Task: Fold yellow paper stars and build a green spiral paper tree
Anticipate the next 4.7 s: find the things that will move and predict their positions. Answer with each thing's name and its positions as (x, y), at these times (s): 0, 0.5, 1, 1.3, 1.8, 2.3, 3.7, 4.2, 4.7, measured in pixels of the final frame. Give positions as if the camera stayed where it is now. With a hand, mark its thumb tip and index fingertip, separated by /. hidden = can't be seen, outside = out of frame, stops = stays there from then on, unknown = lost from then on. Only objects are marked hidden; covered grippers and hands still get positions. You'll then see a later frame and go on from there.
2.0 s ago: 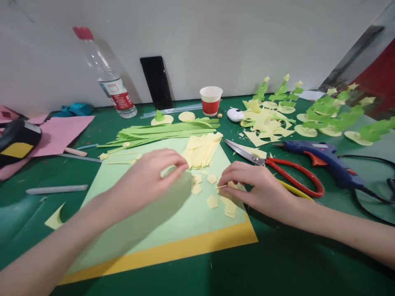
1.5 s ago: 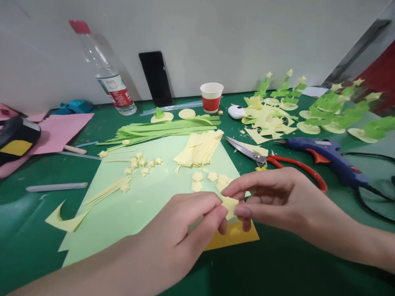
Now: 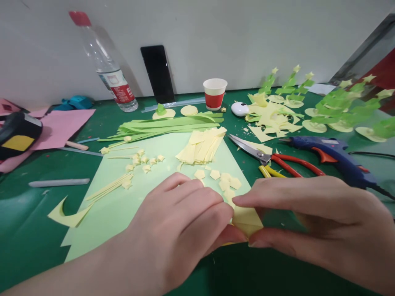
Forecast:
yellow folded paper star: (246, 220) (245, 219) (245, 222) (245, 224) (243, 232) (242, 214) (239, 215) (241, 218) (237, 224)
left hand: (238, 222)/(216, 233) (225, 220)/(216, 235) (222, 218)/(217, 238) (226, 221)/(221, 243) (225, 235)/(220, 256) (222, 204)/(230, 243) (214, 218)/(215, 242) (224, 210)/(228, 250) (228, 217)/(220, 245)
right hand: (238, 243)/(224, 226) (241, 235)/(230, 221) (237, 243)/(225, 222) (241, 245)/(228, 225) (235, 256)/(223, 237) (244, 206)/(248, 240) (238, 220)/(265, 261) (241, 234)/(222, 212) (259, 245)/(231, 223)

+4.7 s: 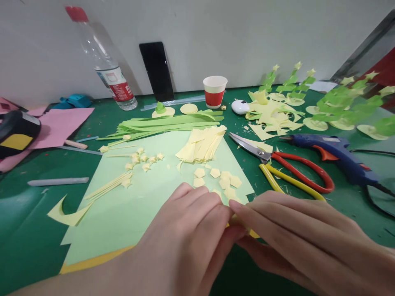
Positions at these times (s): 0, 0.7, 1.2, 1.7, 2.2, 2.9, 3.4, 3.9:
yellow folded paper star: (238, 222) (246, 222) (247, 225) (251, 232) (255, 233) (252, 238) (241, 221) (258, 225)
left hand: (229, 215)/(221, 243) (221, 206)/(225, 246) (240, 218)/(217, 242) (235, 226)/(223, 227) (228, 234)/(223, 229) (233, 214)/(233, 228) unknown
right hand: (260, 244)/(231, 222) (245, 229)/(224, 213) unknown

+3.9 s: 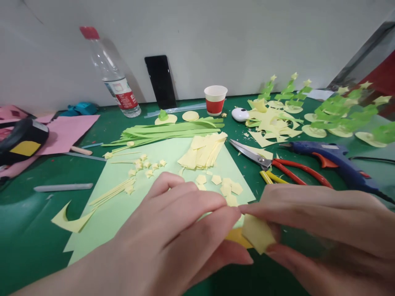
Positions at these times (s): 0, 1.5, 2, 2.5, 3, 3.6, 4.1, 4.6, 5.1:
yellow folded paper star: (258, 233) (253, 246) (248, 257) (244, 236) (251, 240) (253, 250) (244, 246) (252, 237) (250, 239)
left hand: (240, 237)/(236, 227) (233, 242)/(223, 260) (232, 242)/(216, 263) (229, 240)/(212, 259) (234, 245)/(217, 249) (233, 262)/(223, 268) (223, 245)/(209, 273) (229, 245)/(218, 247) (226, 242)/(226, 246)

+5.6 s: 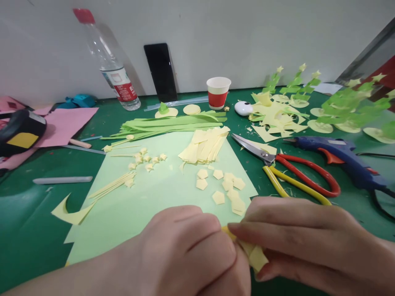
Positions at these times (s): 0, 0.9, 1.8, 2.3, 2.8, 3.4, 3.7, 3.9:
yellow folded paper star: (254, 256) (261, 240) (247, 236) (256, 238) (250, 245) (248, 236) (252, 241) (255, 250)
left hand: (235, 262)/(215, 263) (246, 241)/(234, 239) (232, 249)/(224, 254) (247, 227)/(230, 233) (240, 251)/(224, 262) (239, 249)/(231, 254) (247, 229)/(228, 251) (246, 233)/(226, 262)
right hand: (268, 268)/(226, 238) (286, 254)/(246, 231) unknown

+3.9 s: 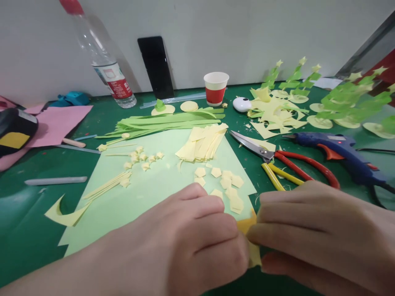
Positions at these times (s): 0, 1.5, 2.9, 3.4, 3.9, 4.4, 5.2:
yellow folded paper star: hidden hidden (235, 212) hidden (152, 147) stops
yellow folded paper pentagon: (237, 181) (237, 181) (237, 181) (237, 181) (238, 182) (237, 181) (241, 201)
left hand: (243, 237)/(223, 265) (217, 216)/(230, 243) (220, 206)/(220, 232) (232, 207)/(235, 199) (157, 145)/(157, 148) (161, 138)/(167, 146) (237, 203)/(229, 236)
right hand: (267, 255)/(270, 266) (250, 223)/(262, 241) (235, 213)/(244, 229) (246, 198)/(237, 208) (240, 174)/(233, 181) (242, 176)/(236, 180) (239, 202)/(229, 200)

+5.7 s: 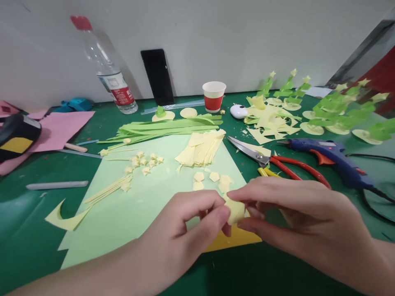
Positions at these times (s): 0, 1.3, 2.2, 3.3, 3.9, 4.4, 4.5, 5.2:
yellow folded paper pentagon: (235, 210) (239, 228) (238, 206) (238, 209) (237, 213) (238, 217) (238, 219) (243, 209)
left hand: (229, 205)/(224, 242) (232, 209)/(225, 247) (228, 214)/(220, 218) (229, 214)/(220, 213) (228, 216)/(221, 220) (225, 210)/(208, 234) (222, 210)/(210, 236) (225, 214)/(227, 224)
right hand: (236, 216)/(223, 210) (237, 242)/(242, 227) (238, 215)/(229, 205) (235, 218)/(228, 215) (237, 216)/(223, 214) (239, 221)/(210, 219) (237, 227)/(212, 224) (241, 235)/(238, 209)

